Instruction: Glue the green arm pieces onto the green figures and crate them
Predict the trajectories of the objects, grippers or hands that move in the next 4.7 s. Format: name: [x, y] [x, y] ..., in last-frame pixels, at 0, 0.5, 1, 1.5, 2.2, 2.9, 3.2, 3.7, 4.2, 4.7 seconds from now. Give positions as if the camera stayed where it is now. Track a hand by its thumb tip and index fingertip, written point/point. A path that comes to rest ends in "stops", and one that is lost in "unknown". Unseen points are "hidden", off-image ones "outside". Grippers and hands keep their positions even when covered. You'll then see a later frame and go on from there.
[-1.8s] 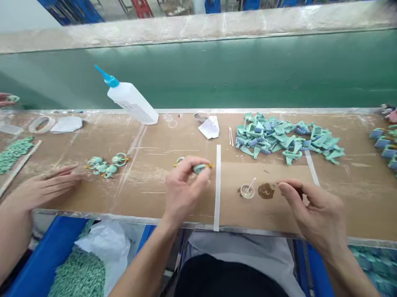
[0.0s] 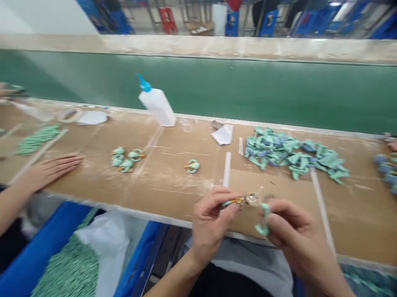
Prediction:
green figure with ring arms: [231, 202] [243, 209] [253, 219] [255, 223] [253, 230] [332, 242] outside outside outside outside
green bent limb piece: [264, 220] [257, 223] [265, 235] [266, 239] [235, 246] [312, 254] outside outside outside outside
green figure with ring arms: [193, 166] [193, 166] [193, 166] [193, 166] [193, 166] [193, 166] [193, 166] [193, 166] [197, 165] [200, 178]
left hand: [243, 206]/[245, 201] [251, 210]/[255, 205] [256, 218]/[269, 217] [258, 222]/[273, 221] [240, 218]/[255, 214] [280, 214]/[294, 202] [280, 222]/[304, 218] [272, 241]/[292, 223] [199, 164]/[195, 155] [210, 177]/[206, 168]
right hand: [270, 215]/[268, 218] [258, 212]/[259, 221] [270, 216]/[271, 232] [271, 221]/[271, 234] [266, 244]/[265, 236] [346, 237]/[339, 236] outside unknown

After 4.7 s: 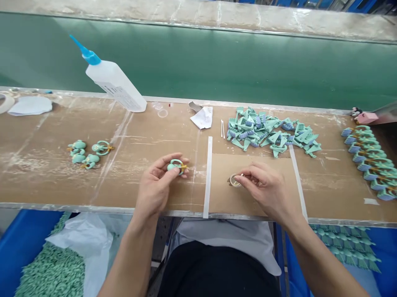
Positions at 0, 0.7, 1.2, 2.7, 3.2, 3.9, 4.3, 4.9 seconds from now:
green figure with ring arms: [176, 167] [203, 189] [211, 189] [224, 197] [227, 197] [228, 199] stops
white cotton swab: [239, 177] [242, 182] [240, 180] [248, 191] [253, 190] [253, 192] stops
left hand: [185, 166]/[181, 156] [203, 179]/[221, 185] [213, 185]/[219, 187] [233, 199]/[237, 195] [236, 197]/[239, 198] [237, 200]/[240, 199] stops
right hand: [239, 175]/[239, 183] [250, 182]/[246, 187] [253, 187]/[242, 191] [251, 188]/[249, 195] [256, 187]/[255, 196] [256, 190]/[255, 200] [257, 194]/[255, 203] [260, 192]/[258, 200]

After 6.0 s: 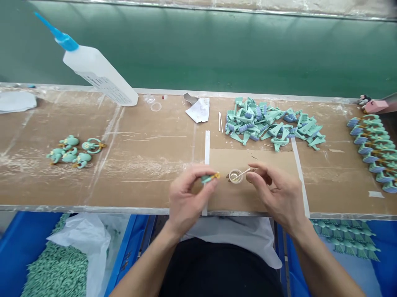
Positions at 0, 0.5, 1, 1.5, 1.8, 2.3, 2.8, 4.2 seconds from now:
green figure with ring arms: [209, 177] [205, 137] [201, 104] [215, 175] [227, 185] [227, 191] [239, 194] [217, 213]
green bent limb piece: hidden hidden [281, 136] [291, 143] [251, 193] [243, 202] [247, 211] [195, 227]
left hand: [215, 179]/[216, 176] [191, 114]/[196, 121] [195, 112]/[198, 116] [221, 178]/[225, 175] [231, 187]/[235, 183] [233, 192]/[240, 186] [234, 200]/[253, 195] [201, 193]/[219, 197]
right hand: [249, 173]/[248, 169] [290, 153]/[284, 154] [278, 141]/[274, 142] [287, 147]/[287, 152] [254, 188]/[252, 190] [245, 192]/[245, 199] [251, 195]/[252, 209] [235, 215]/[231, 207]

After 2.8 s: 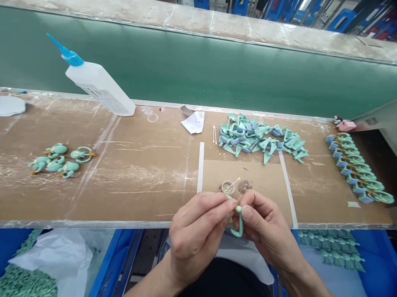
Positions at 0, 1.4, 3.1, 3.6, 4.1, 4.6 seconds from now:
green figure with ring arms: [231, 206] [213, 222] hidden hidden [382, 206] [382, 206]
green bent limb piece: [239, 223] [191, 236] hidden hidden [370, 209] [370, 209]
bunch of green figures: [61, 160] [61, 160] [61, 160] [115, 164] [161, 168] [170, 173]
left hand: [227, 212]/[244, 208] [196, 206]/[213, 210] [168, 204]/[169, 177] unknown
right hand: [242, 207]/[244, 222] [228, 228]/[224, 220] unknown

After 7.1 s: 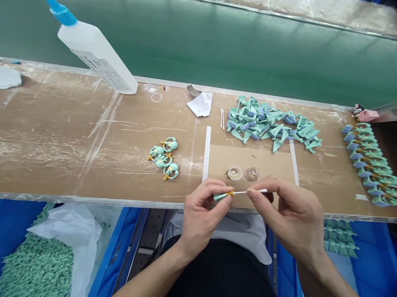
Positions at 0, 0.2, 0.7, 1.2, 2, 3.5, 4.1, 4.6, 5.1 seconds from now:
white cotton swab: [248, 191] [248, 190] [254, 189] [253, 191] [255, 193] [242, 167] stops
green bent limb piece: hidden hidden hidden hidden [280, 138] [280, 138] [282, 138] [294, 152] [251, 204]
right hand: [252, 189]/[253, 201] [252, 189]/[251, 199] [259, 188]/[256, 198] [257, 190]/[255, 199] [259, 193]/[258, 202] [276, 156]/[268, 151] [283, 147]/[278, 146] [288, 157]/[287, 159] [245, 201]/[243, 201]

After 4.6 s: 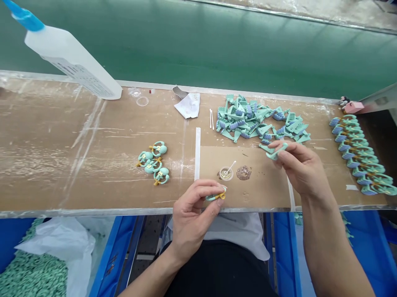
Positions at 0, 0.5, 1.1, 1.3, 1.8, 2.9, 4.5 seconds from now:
green figure with ring arms: [216, 196] [216, 198] [222, 209] [225, 212] [218, 205] [216, 227] [356, 111]
green bent limb piece: [279, 150] [234, 207] [235, 220] [235, 222] [228, 217] [217, 245] [336, 114]
left hand: [222, 198]/[225, 194] [225, 199]/[227, 194] [224, 206]/[233, 203] [223, 209]/[234, 208] [226, 209]/[231, 203] [232, 257]/[236, 228] unknown
right hand: [276, 154]/[276, 156] [233, 202]/[233, 202] [235, 202]/[240, 213] [236, 205]/[241, 217] [231, 203]/[236, 216] [230, 225]/[232, 231] [332, 112]/[328, 116]

